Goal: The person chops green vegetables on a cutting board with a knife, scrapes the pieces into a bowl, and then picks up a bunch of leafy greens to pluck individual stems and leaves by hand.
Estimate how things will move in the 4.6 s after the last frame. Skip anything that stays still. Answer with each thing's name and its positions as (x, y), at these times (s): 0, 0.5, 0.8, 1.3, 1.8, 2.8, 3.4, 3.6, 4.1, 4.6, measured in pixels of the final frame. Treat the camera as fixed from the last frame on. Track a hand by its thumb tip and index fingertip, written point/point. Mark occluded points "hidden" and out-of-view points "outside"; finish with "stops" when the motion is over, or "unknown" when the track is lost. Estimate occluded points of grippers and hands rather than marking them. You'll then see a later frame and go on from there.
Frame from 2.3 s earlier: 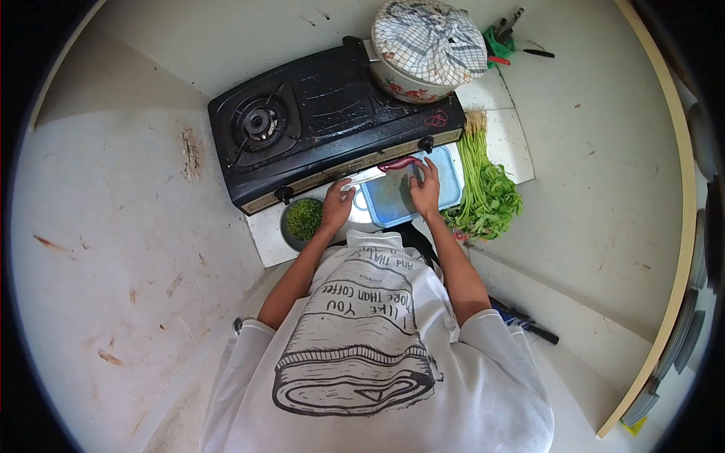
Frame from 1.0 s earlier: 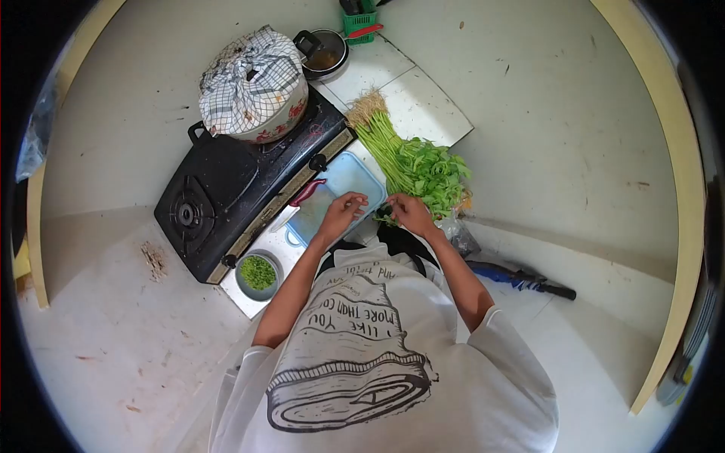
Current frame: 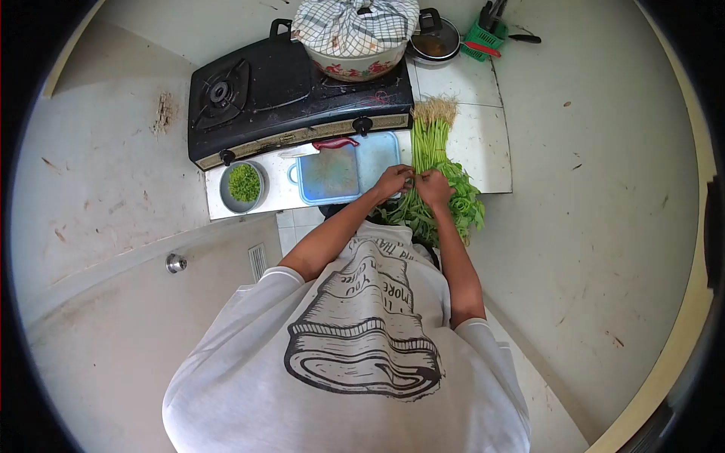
water spinach stalk with roots: hidden hidden hidden hidden hidden (471, 148) (494, 168) (508, 184) (508, 251) (483, 269)
water spinach stalk with roots: hidden hidden hidden hidden hidden (481, 155) (492, 181) (500, 199) (504, 252) (479, 272)
left hand: (412, 173)/(414, 172) (419, 165)/(416, 165) (419, 163)/(416, 165) (428, 165)/(422, 167) (427, 159)/(425, 154) (425, 141)/(424, 134) (428, 196)/(442, 193) (425, 194)/(440, 192) (428, 195)/(438, 188) (420, 204)/(427, 203)
right hand: (417, 177)/(422, 180) (427, 172)/(425, 168) (425, 167)/(424, 154) (429, 164)/(434, 151) (424, 153)/(432, 144) (476, 140)/(466, 138) (501, 153)/(488, 151) (517, 169)/(504, 165) (537, 256)/(535, 245) (505, 289)/(506, 279)

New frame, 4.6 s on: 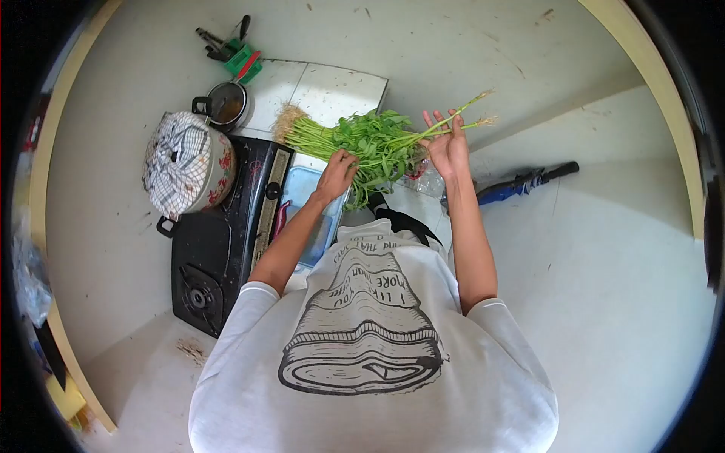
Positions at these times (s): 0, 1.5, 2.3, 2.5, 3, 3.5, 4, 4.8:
water spinach stalk with roots: (431, 131) (401, 114) (288, 171) (279, 194) (256, 252) (230, 300) (243, 313) (266, 289)
water spinach stalk with roots: (433, 136) (404, 115) (284, 170) (276, 195) (253, 257) (229, 309) (241, 322) (264, 297)
left hand: (356, 169)/(357, 162) (300, 159)/(306, 155) (291, 191)/(277, 189) (285, 212)/(269, 214) (269, 279)/(255, 283) (254, 315)/(242, 312) (250, 341)/(243, 335) (265, 321)/(263, 318)
right hand: (458, 117)/(449, 112) (438, 103)/(429, 98) (292, 137)/(286, 141) (278, 161)/(275, 167) (248, 238)/(249, 245) (227, 310)/(230, 310) (239, 280)/(241, 279) (277, 253)/(282, 263)

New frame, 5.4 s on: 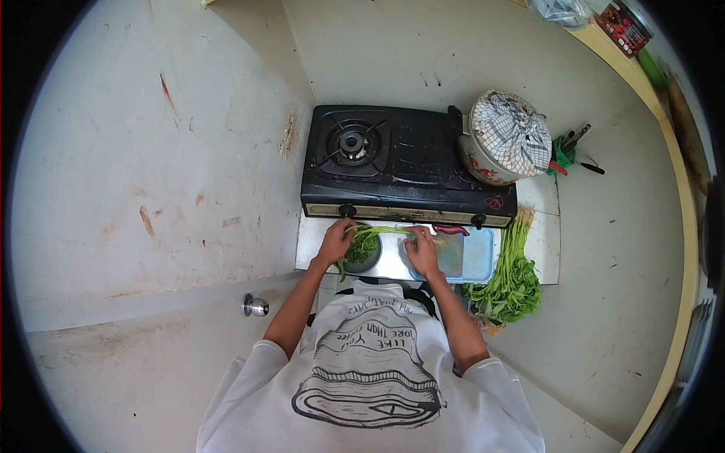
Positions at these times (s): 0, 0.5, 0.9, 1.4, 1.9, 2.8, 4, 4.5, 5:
water spinach stalk with roots: (385, 230) (379, 230) (401, 235) (429, 226) (437, 217) (404, 205) (495, 219) (490, 200) (485, 218)
water spinach stalk with roots: (376, 230) (369, 224) (372, 215) (365, 212) (361, 223) (351, 221) stops
narrow green leaf: hidden hidden hidden hidden (437, 208) (417, 196) (515, 234) (514, 244) (493, 240)
left hand: (357, 233)/(354, 227) (359, 229)/(355, 226) (356, 221)/(357, 220) (346, 218)/(347, 218) (349, 235)/(347, 225) (406, 226)/(406, 216) (498, 225)/(497, 218) (492, 211)/(489, 200) (485, 228)/(484, 226)
right hand: (408, 241)/(408, 231) (402, 240)/(403, 231) (420, 243)/(423, 236) (452, 241)/(456, 237) (453, 230)/(457, 227) (410, 238)/(417, 232) (498, 239)/(500, 235) (507, 253)/(508, 253) (490, 253)/(492, 252)

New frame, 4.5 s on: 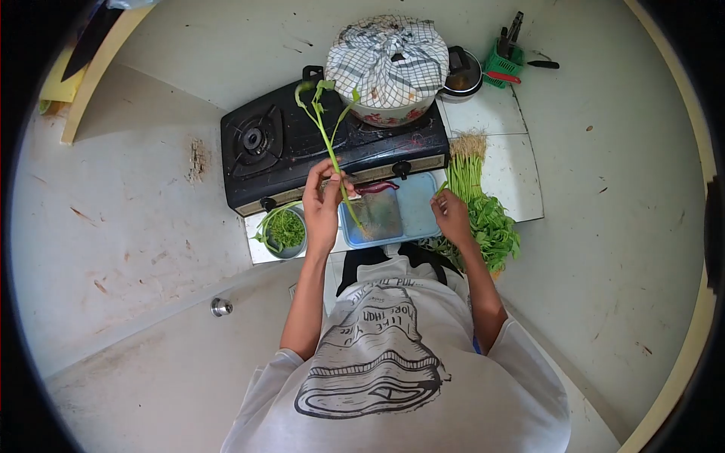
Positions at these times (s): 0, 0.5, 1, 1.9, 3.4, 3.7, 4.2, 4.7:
water spinach stalk with roots: (334, 162) (346, 181) (366, 181) (399, 170) (401, 170) (394, 156) (335, 157) (330, 167)
narrow green leaf: (441, 189) (431, 186) (424, 184) stops
long green leaf: hidden (392, 145) (413, 146) (432, 156) (448, 202) (462, 206) (447, 201) (448, 208)
long green leaf: hidden hidden hidden hidden hidden hidden (375, 74) (385, 101)
left hand: (337, 174)/(338, 161) (346, 193)/(353, 189) (363, 192)/(367, 185) (397, 184)/(397, 176) (397, 182)/(400, 176) (389, 171)/(395, 164) (326, 153)/(335, 145) (324, 162)/(333, 156)
right hand: (432, 202)/(436, 201) (431, 201)/(435, 199) (409, 200)/(412, 198) (406, 182)/(403, 176) (410, 195)/(412, 188) (414, 204)/(419, 198) (435, 210)/(442, 210) (444, 205)/(451, 207)

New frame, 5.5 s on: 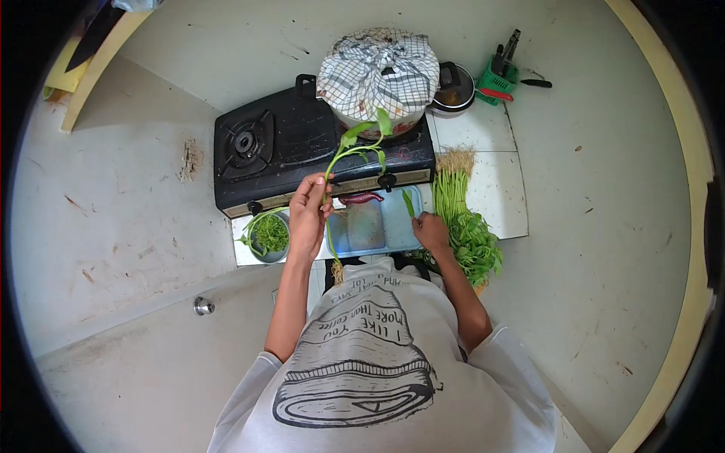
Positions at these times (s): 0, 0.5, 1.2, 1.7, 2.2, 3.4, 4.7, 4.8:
water spinach stalk with roots: (326, 181) (362, 185) (365, 219) (356, 189) (347, 195) (362, 194) (369, 203) (365, 202)
long green leaf: (355, 133) (316, 127) (434, 210) (425, 226) (415, 208) (413, 208) hidden hidden
left hand: (322, 180)/(331, 177) (359, 194)/(359, 187) (369, 204)/(373, 199) (351, 183)/(360, 181) (346, 193)/(353, 186) (358, 192)/(366, 186) (369, 209)/(372, 202) (362, 208)/(367, 203)
right hand: (414, 220)/(420, 224) (402, 198)/(403, 189) (383, 210)/(383, 198) (383, 214)/(386, 209) (414, 224)/(419, 225) (423, 190)/(420, 189) (373, 211)/(375, 203) (371, 213)/(373, 205)

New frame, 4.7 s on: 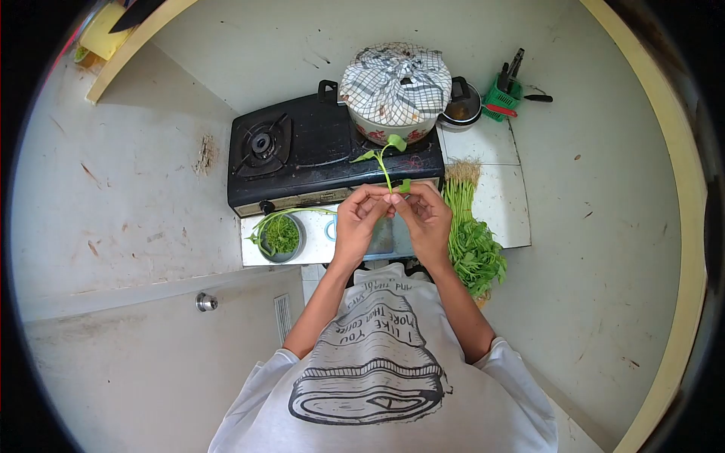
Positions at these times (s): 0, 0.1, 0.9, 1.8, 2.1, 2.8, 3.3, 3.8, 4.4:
water spinach stalk with roots: (390, 193) (386, 191) (347, 197) (338, 201) (375, 188) (380, 180) (384, 180) (384, 182) (353, 191)
left hand: (389, 198)/(392, 193) (383, 196)/(388, 193) (343, 192)/(349, 186) (331, 200)/(338, 196) (369, 187)/(376, 186) (375, 181)/(380, 176) (380, 181)/(383, 178) (376, 181)/(382, 176) (346, 189)/(351, 186)
right hand: (394, 199)/(396, 193) (392, 201)/(394, 195) (407, 209)/(409, 206) (388, 208)/(384, 208) (388, 181)/(384, 174) (386, 185)/(390, 177) (390, 185)/(393, 176) (392, 184)/(394, 183) (399, 196)/(399, 196)

